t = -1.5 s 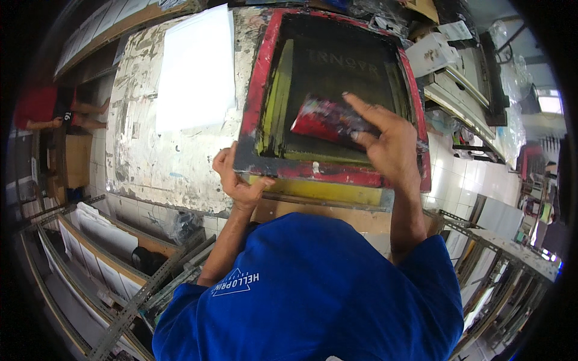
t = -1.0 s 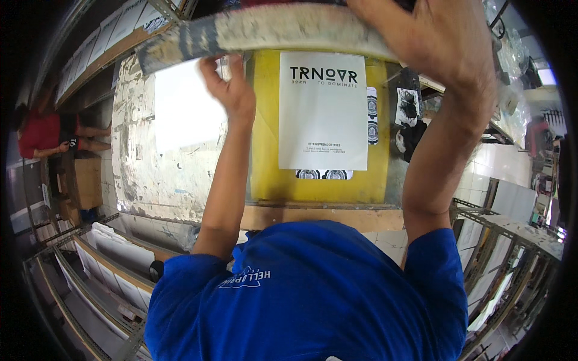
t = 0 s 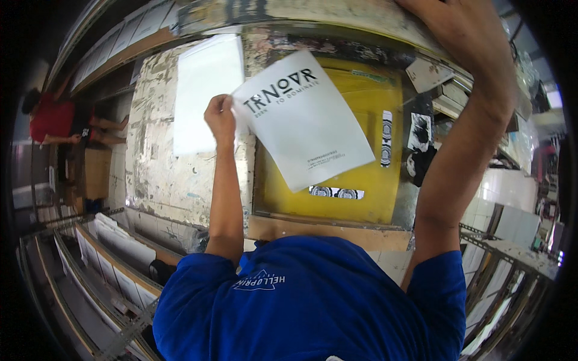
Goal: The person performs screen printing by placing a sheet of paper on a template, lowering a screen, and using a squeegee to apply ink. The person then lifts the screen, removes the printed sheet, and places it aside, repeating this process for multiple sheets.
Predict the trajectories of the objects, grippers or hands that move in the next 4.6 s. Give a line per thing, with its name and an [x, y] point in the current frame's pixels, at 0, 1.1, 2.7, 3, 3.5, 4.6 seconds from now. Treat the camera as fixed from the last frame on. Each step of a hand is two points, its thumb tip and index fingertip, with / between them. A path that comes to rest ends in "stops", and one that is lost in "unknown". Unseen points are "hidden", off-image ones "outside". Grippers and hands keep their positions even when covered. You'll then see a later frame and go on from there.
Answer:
red-framed printing screen: [325, 16] [322, 9] [351, 44] [346, 46] [321, 62] [337, 120]
ink-stained red squeegee: hidden outside hidden hidden hidden [344, 127]
white paper sheet: [303, 120] [92, 314] stops
white paper sheet: hidden [215, 93] [339, 123] [340, 129] [340, 133] hidden
left hand: [229, 98]/[229, 97] [246, 124]/[240, 116] [354, 165]/[355, 137] [355, 173]/[357, 145] [343, 155]/[334, 122] [286, 204]/[266, 178]
right hand: outside [409, 2]/outside outside outside [408, 49]/[390, 15] [342, 135]/[331, 106]

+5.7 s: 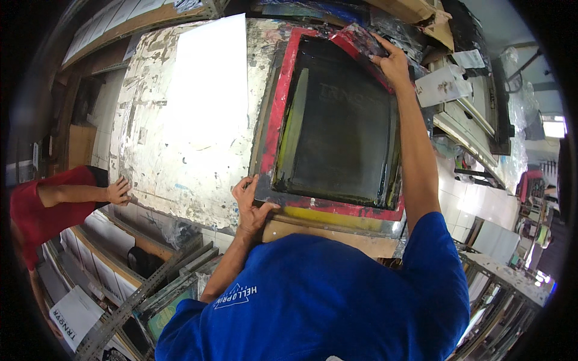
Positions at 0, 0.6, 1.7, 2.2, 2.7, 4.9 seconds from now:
red-framed printing screen: [336, 125] [356, 124] hidden hidden [393, 54] hidden
ink-stained red squeegee: [366, 52] [350, 168] hidden hidden hidden hidden
white paper sheet: hidden hidden [354, 137] [252, 115] [170, 151] [215, 270]
left hand: [280, 206]/[257, 176] [279, 189]/[238, 151] [305, 71]/[301, 70] [171, 108]/[171, 109] [129, 145]/[118, 151] [338, 153]/[341, 127]
right hand: [369, 58]/[371, 34] [375, 180]/[363, 140] unknown

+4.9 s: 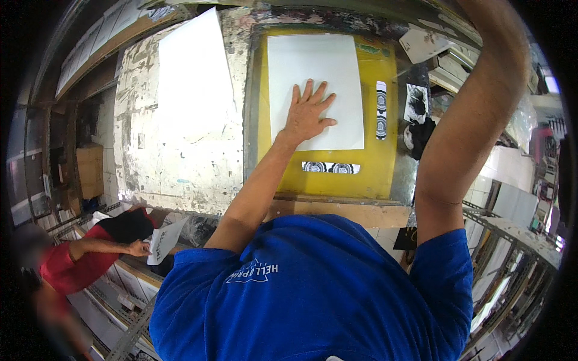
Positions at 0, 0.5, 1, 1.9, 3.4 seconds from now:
ink-stained red squeegee: hidden hidden hidden [334, 140] [332, 9]
white paper sheet: [315, 92] [331, 102] [335, 157] stops
left hand: [334, 123]/[333, 96] [348, 139]/[350, 113] [341, 124]/[332, 89] [278, 180]/[257, 155] [278, 180]/[249, 156]

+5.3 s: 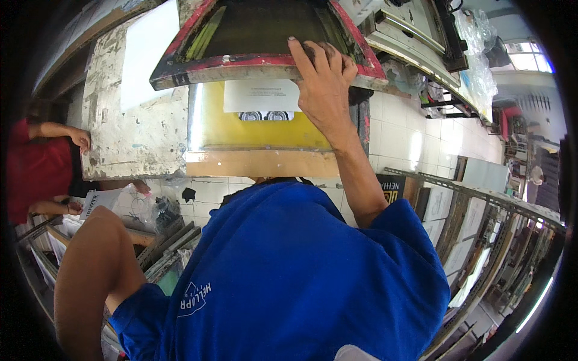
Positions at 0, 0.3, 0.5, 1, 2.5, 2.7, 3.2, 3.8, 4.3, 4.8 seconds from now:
red-framed printing screen: [269, 36] [268, 23] [261, 18] [249, 1] outside outside outside stops
white paper sheet: [262, 96] [262, 96] [262, 96] [267, 84] [229, 70] [224, 74] [194, 73] [212, 69] [216, 67] [219, 66]
right hand: [305, 77]/[292, 42] [307, 79]/[297, 42] [310, 70]/[300, 33] [326, 44]/outside [345, 21]/outside [343, 16]/outside [341, 13]/outside [345, 15]/outside [346, 19]/outside [349, 22]/outside

